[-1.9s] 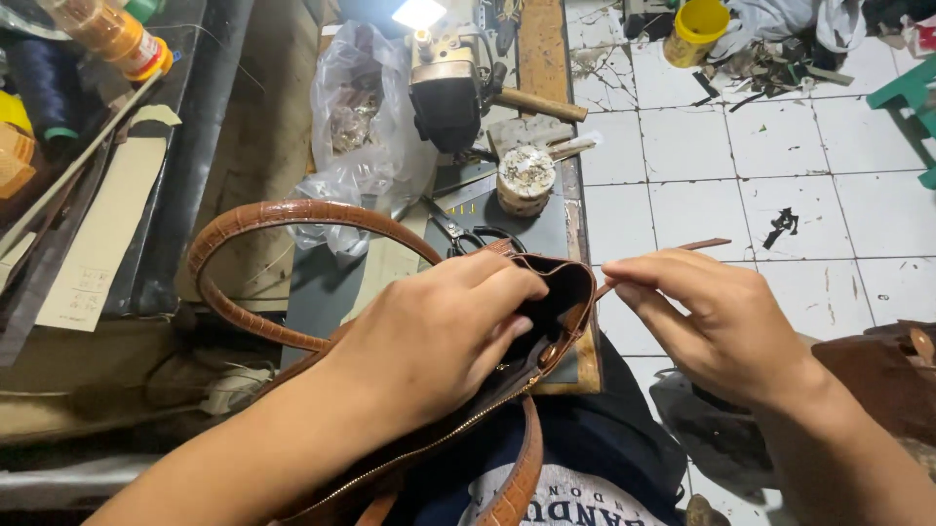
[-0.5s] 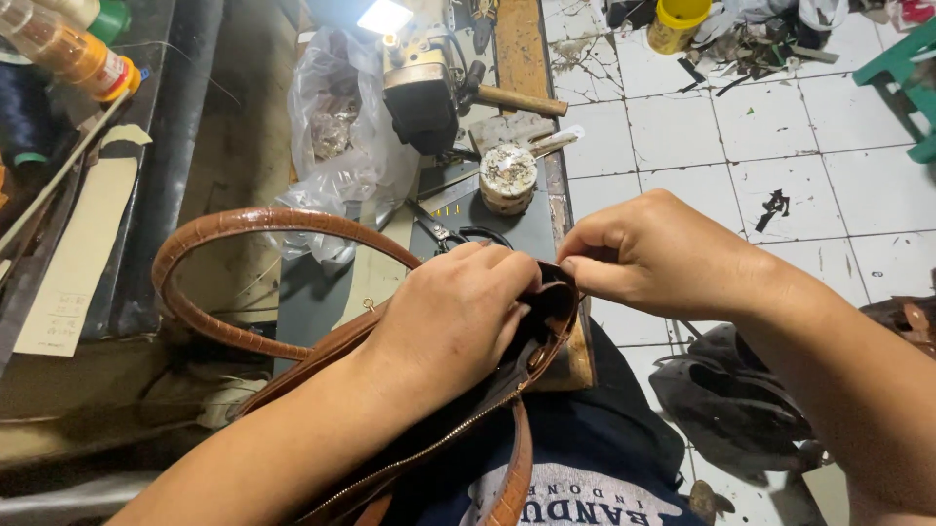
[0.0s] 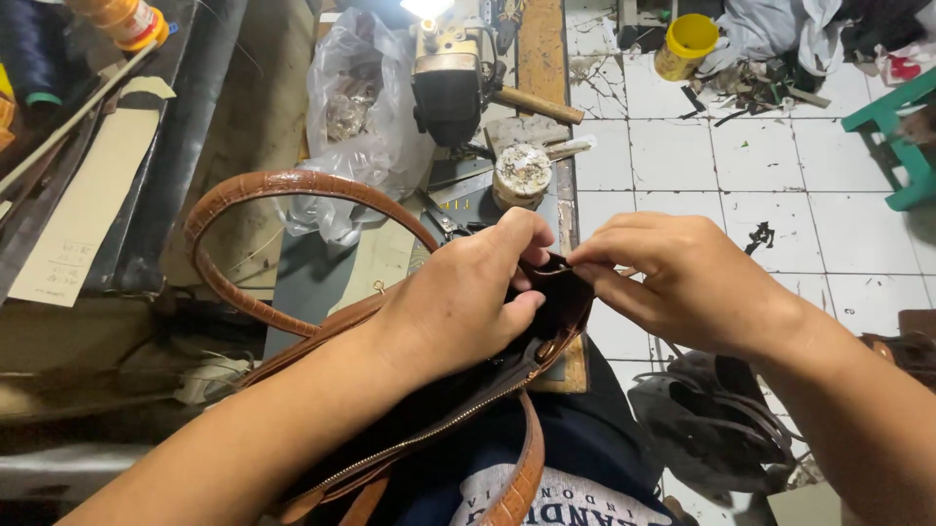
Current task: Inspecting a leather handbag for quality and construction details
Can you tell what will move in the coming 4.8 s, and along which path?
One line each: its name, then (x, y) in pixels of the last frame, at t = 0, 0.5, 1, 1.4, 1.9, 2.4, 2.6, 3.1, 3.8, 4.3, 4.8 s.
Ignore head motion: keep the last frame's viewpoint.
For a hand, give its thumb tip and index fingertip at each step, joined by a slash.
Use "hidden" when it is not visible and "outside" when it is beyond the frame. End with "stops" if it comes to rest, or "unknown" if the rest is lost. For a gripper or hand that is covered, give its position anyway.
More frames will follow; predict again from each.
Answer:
left hand: (528, 301)/(542, 253) (524, 294)/(551, 241) (527, 298)/(552, 231) (550, 287)/(560, 233) (534, 290)/(547, 245) (547, 290)/(544, 280) (543, 285)/(537, 279) (543, 283)/(537, 274) (532, 282)/(544, 246) (471, 336)/(479, 300) (247, 472)/(228, 414)
right hand: (582, 280)/(570, 264) (566, 281)/(579, 278) (606, 256)/(586, 259) (586, 245)/(581, 264) (584, 240)/(587, 254) (589, 267)/(590, 278) (621, 262)/(608, 261) (661, 297)/(644, 298) (886, 358)/(868, 308) (718, 344)/(720, 342) (748, 269)/(768, 246)

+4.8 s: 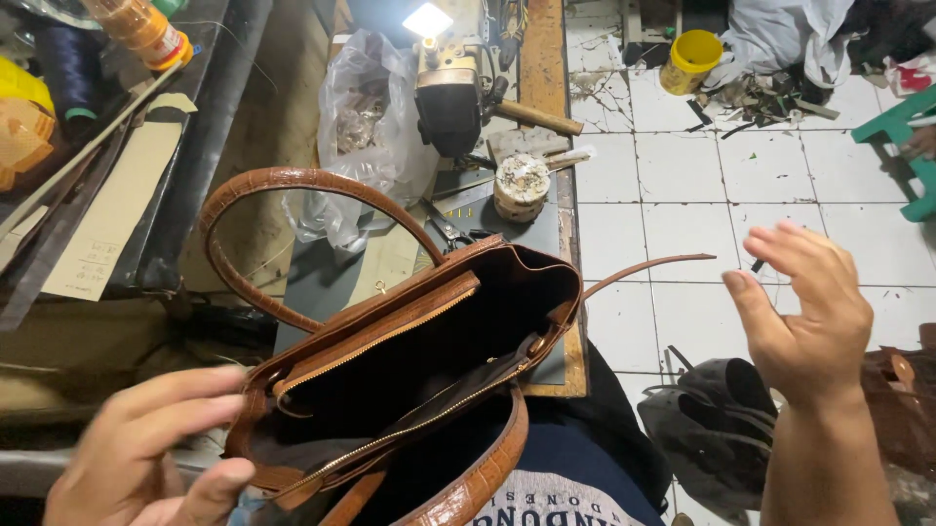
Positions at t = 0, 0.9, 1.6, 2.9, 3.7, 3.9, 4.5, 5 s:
brown leather handbag: (407, 373) (372, 315) (372, 301) (366, 298) (370, 307) (369, 304) (376, 299) (379, 302)
left hand: (244, 452)/(228, 397) (181, 329)/(182, 310) (254, 472)/(216, 476) (431, 428)/(397, 419) (424, 443)/(422, 456) (429, 443)/(415, 454) (432, 437)/(413, 427) (425, 429)/(415, 424)
right hand: (731, 270)/(750, 247) (497, 249)/(505, 226) (623, 244)/(626, 231) (473, 375)/(477, 366) (462, 353)/(498, 362) (455, 369)/(479, 370) (523, 378)/(488, 341) (515, 382)/(473, 346)

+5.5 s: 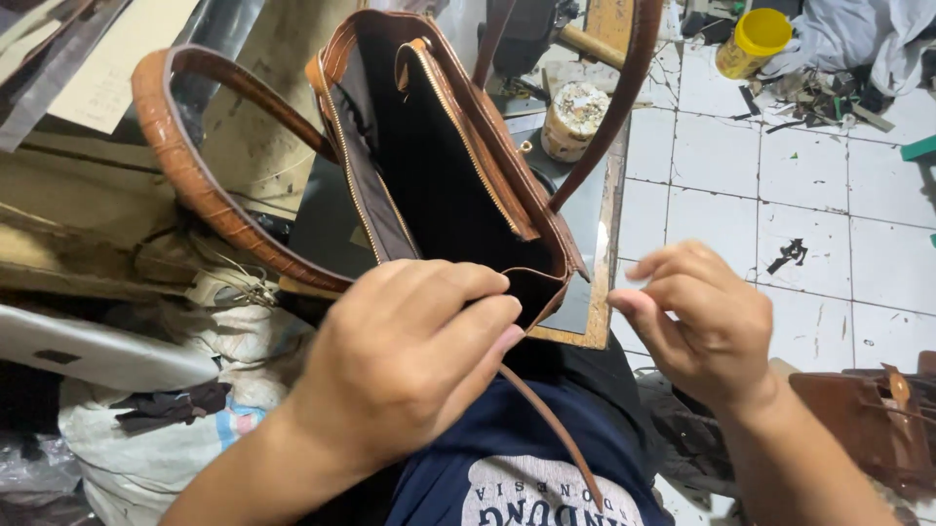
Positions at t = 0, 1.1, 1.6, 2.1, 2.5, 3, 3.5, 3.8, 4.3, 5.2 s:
brown leather handbag: (443, 178) (446, 238) (441, 285) (440, 302) (453, 289) (461, 285) (474, 279) (476, 278) stops
left hand: (515, 326)/(509, 308) (499, 357)/(483, 339) unknown
right hand: (610, 299)/(644, 317) (633, 293)/(608, 285) (596, 297)/(622, 263) (612, 270)/(616, 231) (607, 235)/(616, 206) (630, 226)/(616, 201) (629, 233)/(614, 203) (630, 234)/(617, 207) (635, 220)/(634, 225) (638, 218)/(645, 227)

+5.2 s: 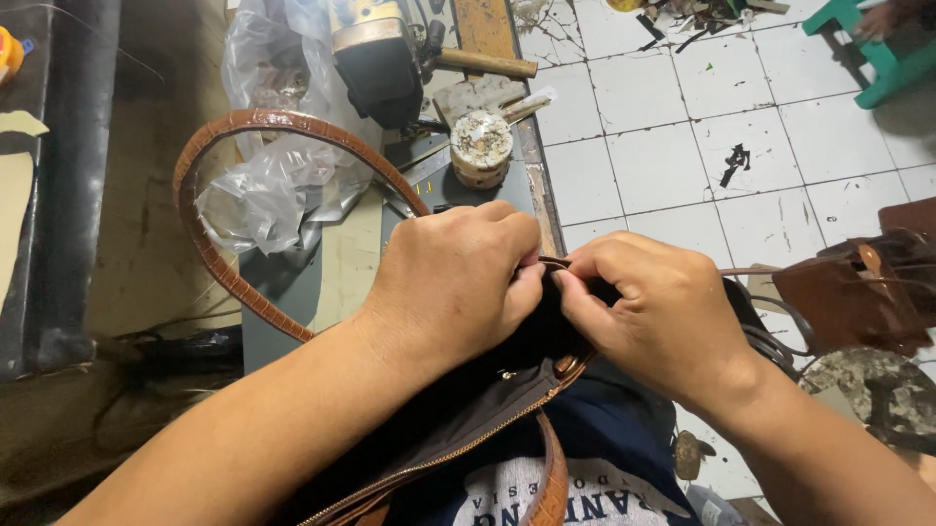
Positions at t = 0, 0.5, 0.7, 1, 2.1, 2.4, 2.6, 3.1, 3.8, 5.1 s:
brown leather handbag: (431, 397) (431, 402) (431, 403) (429, 403) (432, 406) (431, 410) (431, 412) (421, 411) (419, 413) (423, 418)
left hand: (530, 263)/(511, 267) (533, 265)/(511, 267) (532, 262)/(510, 262) (510, 271)/(523, 233) (544, 271)/(532, 269) (546, 273)/(532, 274) (542, 268)/(530, 272) (514, 273)/(517, 240) (495, 281)/(510, 226) (517, 273)/(503, 275)
right hand: (565, 274)/(575, 282) (573, 278)/(576, 280) (572, 277)/(577, 284) (570, 277)/(577, 283) (570, 283)/(577, 290) (569, 287)/(575, 288) (568, 295)/(590, 248) (549, 276)/(548, 264) (542, 274)/(545, 274) (553, 290)/(553, 274)

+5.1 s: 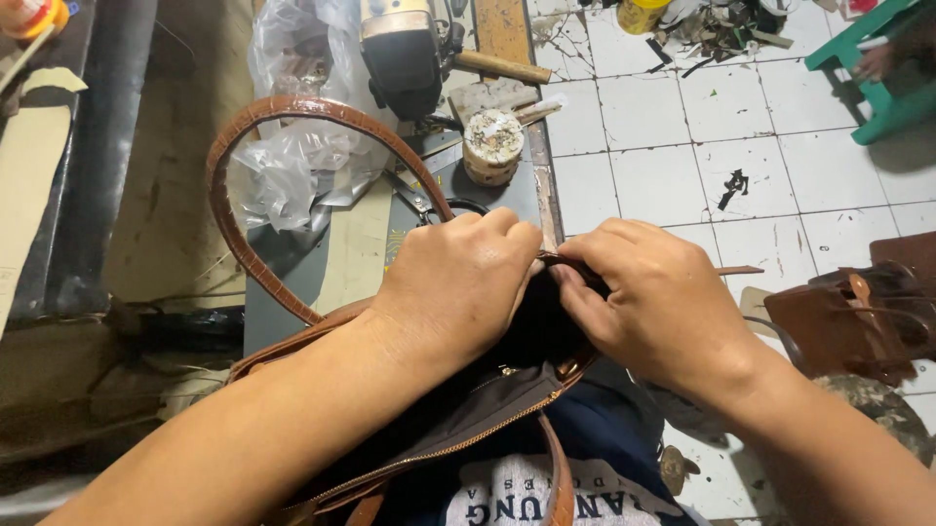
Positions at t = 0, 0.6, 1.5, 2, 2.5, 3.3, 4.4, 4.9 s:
brown leather handbag: (427, 389) (428, 398) (449, 384) (425, 390) (412, 390) (421, 390) (459, 323) (439, 312)
left hand: (526, 257)/(512, 259) (534, 264)/(531, 257) (528, 250)/(519, 251) (499, 281)/(493, 275) (473, 289)/(475, 306) (460, 295)/(456, 272) (502, 246)/(496, 218) (220, 473)/(137, 454)
right hand: (560, 274)/(561, 259) (554, 292)/(577, 265) (586, 353)/(602, 287) (550, 280)/(550, 238) (524, 255)/(520, 258) (510, 265)/(515, 270) (643, 295)/(604, 274) (612, 246)/(571, 218)

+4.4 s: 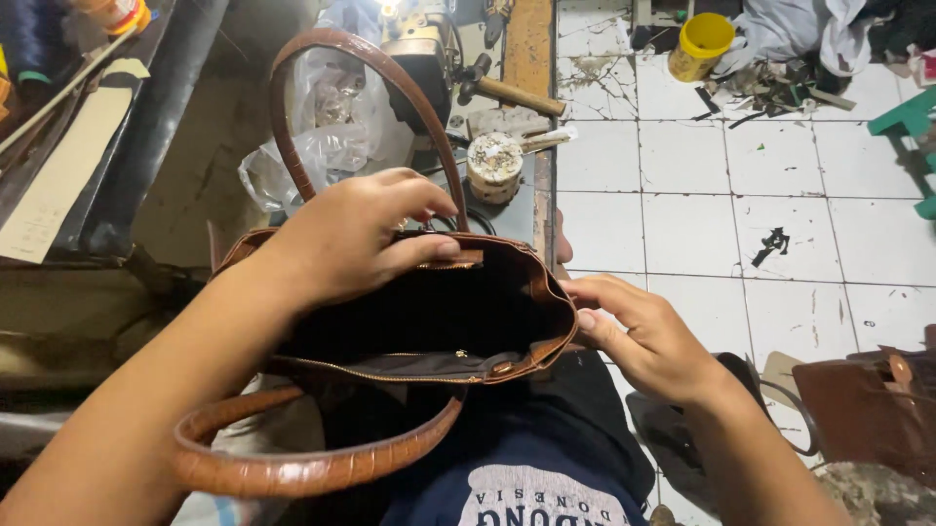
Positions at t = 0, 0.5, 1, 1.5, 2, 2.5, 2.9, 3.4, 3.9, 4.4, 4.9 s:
brown leather handbag: (398, 307) (409, 307) (428, 315) (400, 311) (326, 284) (282, 306) (292, 287) (268, 300) (266, 293) (264, 297) (263, 300)
left hand: (444, 243)/(446, 219) (176, 404)/(116, 374) (289, 348)/(283, 311) (255, 240)/(283, 223) (162, 373)/(158, 345) (356, 461)/(320, 423) (335, 420)/(306, 402) (315, 436)/(300, 430) (317, 442)/(289, 444) (317, 442)/(296, 439) (303, 431)/(294, 434)
right hand: (586, 313)/(556, 290) (571, 267)/(547, 239) (489, 317)/(485, 287) (504, 349)/(503, 316) (510, 358)/(500, 328) (415, 422)/(372, 405) (400, 398)/(380, 375) (359, 416)/(334, 400) (341, 401)/(345, 388) (344, 417)/(342, 399) (336, 414)/(315, 401)

